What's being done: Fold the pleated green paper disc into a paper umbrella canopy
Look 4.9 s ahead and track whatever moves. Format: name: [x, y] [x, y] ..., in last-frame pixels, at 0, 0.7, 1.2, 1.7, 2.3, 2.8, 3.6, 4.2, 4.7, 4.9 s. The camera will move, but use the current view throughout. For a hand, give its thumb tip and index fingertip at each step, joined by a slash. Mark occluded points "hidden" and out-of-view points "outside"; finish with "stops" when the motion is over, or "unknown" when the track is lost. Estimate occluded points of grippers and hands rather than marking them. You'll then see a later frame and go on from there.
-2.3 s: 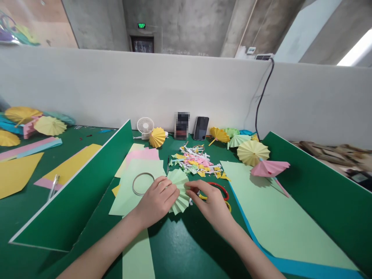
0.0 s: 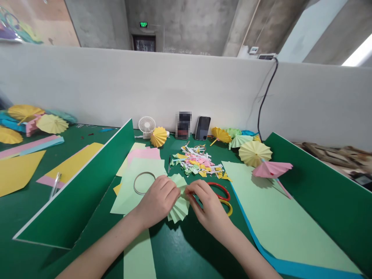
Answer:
pleated light green paper canopy: [178, 197] [179, 196] [180, 196] [175, 189] [180, 193] [176, 192] [179, 183] [173, 189] [174, 193] [174, 192]
left hand: [178, 193]/[177, 196] [178, 192]/[177, 196] [176, 190]/[175, 193] [171, 184]/[171, 188] [177, 191]/[177, 192] [173, 185]/[172, 188] [157, 175]/[156, 157] [179, 192]/[175, 174] [181, 197]/[177, 178] [178, 195]/[174, 174]
right hand: [190, 194]/[185, 195] [191, 192]/[185, 197] [192, 191]/[187, 195] [204, 180]/[200, 182] [193, 188]/[188, 191] [201, 184]/[196, 187] [197, 182]/[197, 181] [183, 193]/[186, 193] [192, 188]/[190, 191] [193, 189]/[191, 194]

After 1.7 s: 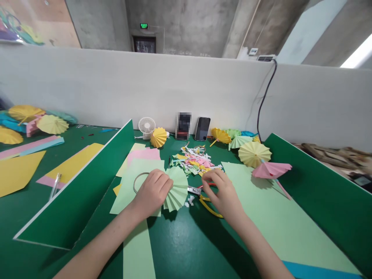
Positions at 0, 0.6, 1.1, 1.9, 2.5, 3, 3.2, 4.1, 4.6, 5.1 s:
left hand: [170, 184]/[170, 188] [176, 191]/[176, 192] [172, 186]/[172, 189] [157, 175]/[156, 158] [178, 192]/[174, 174] [181, 197]/[177, 178] [177, 195]/[173, 174] [175, 184]/[171, 172] [170, 181]/[174, 174] [169, 182]/[175, 174]
right hand: [203, 180]/[200, 183] [193, 188]/[188, 192] [200, 185]/[195, 187] [196, 182]/[197, 181] [182, 193]/[186, 193] [192, 188]/[190, 191] [193, 189]/[190, 194] [186, 194]/[185, 194] [189, 194]/[183, 192] [191, 194]/[186, 194]

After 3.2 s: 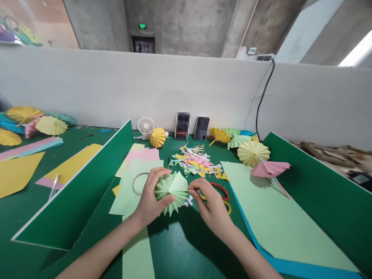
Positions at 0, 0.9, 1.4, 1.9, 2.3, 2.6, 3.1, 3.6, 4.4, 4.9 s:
left hand: [176, 195]/[172, 174] [174, 184]/[170, 172] [169, 181]/[173, 174] [167, 182]/[174, 174] [177, 191]/[176, 176] [181, 196]/[180, 183] [175, 188]/[176, 180] [172, 186]/[173, 177] [177, 192]/[175, 178] [178, 192]/[174, 177]
right hand: [191, 189]/[189, 194] [185, 193]/[183, 194] [187, 194]/[182, 192] [190, 194]/[184, 194] [185, 198]/[182, 197] [184, 199]/[181, 199] [187, 197]/[182, 200] [188, 196]/[182, 198] [187, 193]/[185, 196] [196, 189]/[188, 188]

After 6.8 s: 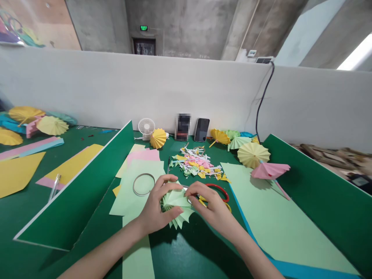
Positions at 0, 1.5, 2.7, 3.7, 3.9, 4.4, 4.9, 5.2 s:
pleated light green paper canopy: [177, 205] [180, 212] [176, 210] [177, 196] [176, 196] [177, 196] [173, 202] [178, 207]
left hand: [184, 208]/[183, 190] [188, 217]/[186, 190] [187, 222]/[184, 193] [184, 213]/[175, 176] [183, 208]/[172, 174] [185, 216]/[176, 173] [182, 203]/[179, 188] [187, 216]/[184, 185]
right hand: [191, 195]/[187, 200] [189, 193]/[184, 199] [183, 205]/[181, 209] [181, 200]/[181, 182] [182, 197]/[181, 181] [188, 187]/[184, 180] [187, 192]/[179, 187] [186, 193]/[183, 190]

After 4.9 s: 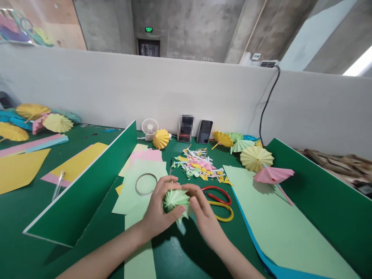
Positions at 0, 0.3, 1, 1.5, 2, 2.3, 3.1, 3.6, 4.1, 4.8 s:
pleated light green paper canopy: [177, 203] [181, 209] [184, 213] [176, 200] [176, 201] [178, 198] [167, 192] [175, 191] [176, 195] [178, 197]
left hand: [185, 205]/[182, 189] [190, 218]/[187, 187] [194, 217]/[193, 201] [178, 190]/[179, 180] [184, 195]/[183, 187] [173, 180]/[183, 181] [164, 175]/[176, 180] [169, 176]/[171, 169] [168, 176]/[179, 171] [166, 176]/[181, 177]
right hand: [191, 194]/[182, 189] [190, 194]/[187, 191] [190, 188]/[187, 192] [184, 193]/[182, 190] [184, 192]/[188, 198] [188, 187]/[190, 195] [175, 209]/[178, 201] [189, 199]/[182, 193] [194, 200]/[180, 192] [172, 213]/[184, 180]

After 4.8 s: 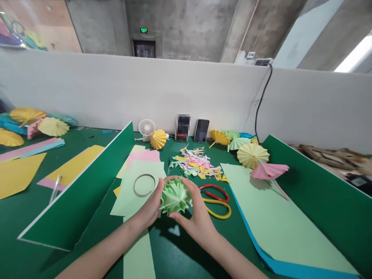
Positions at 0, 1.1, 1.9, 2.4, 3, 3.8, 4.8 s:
pleated light green paper canopy: [175, 196] [176, 187] [174, 190] [175, 189] [177, 197] [175, 196] [175, 192]
left hand: [163, 176]/[178, 177] [170, 178]/[174, 171] [163, 175]/[174, 173] [161, 173]/[173, 169] [166, 175]/[180, 182] [169, 178]/[179, 182] [168, 176]/[177, 174]
right hand: [170, 212]/[180, 180] [182, 199]/[190, 170] [179, 202]/[184, 175] [185, 197]/[185, 181] [194, 190]/[188, 191] [189, 196]/[182, 197] [187, 194]/[184, 195]

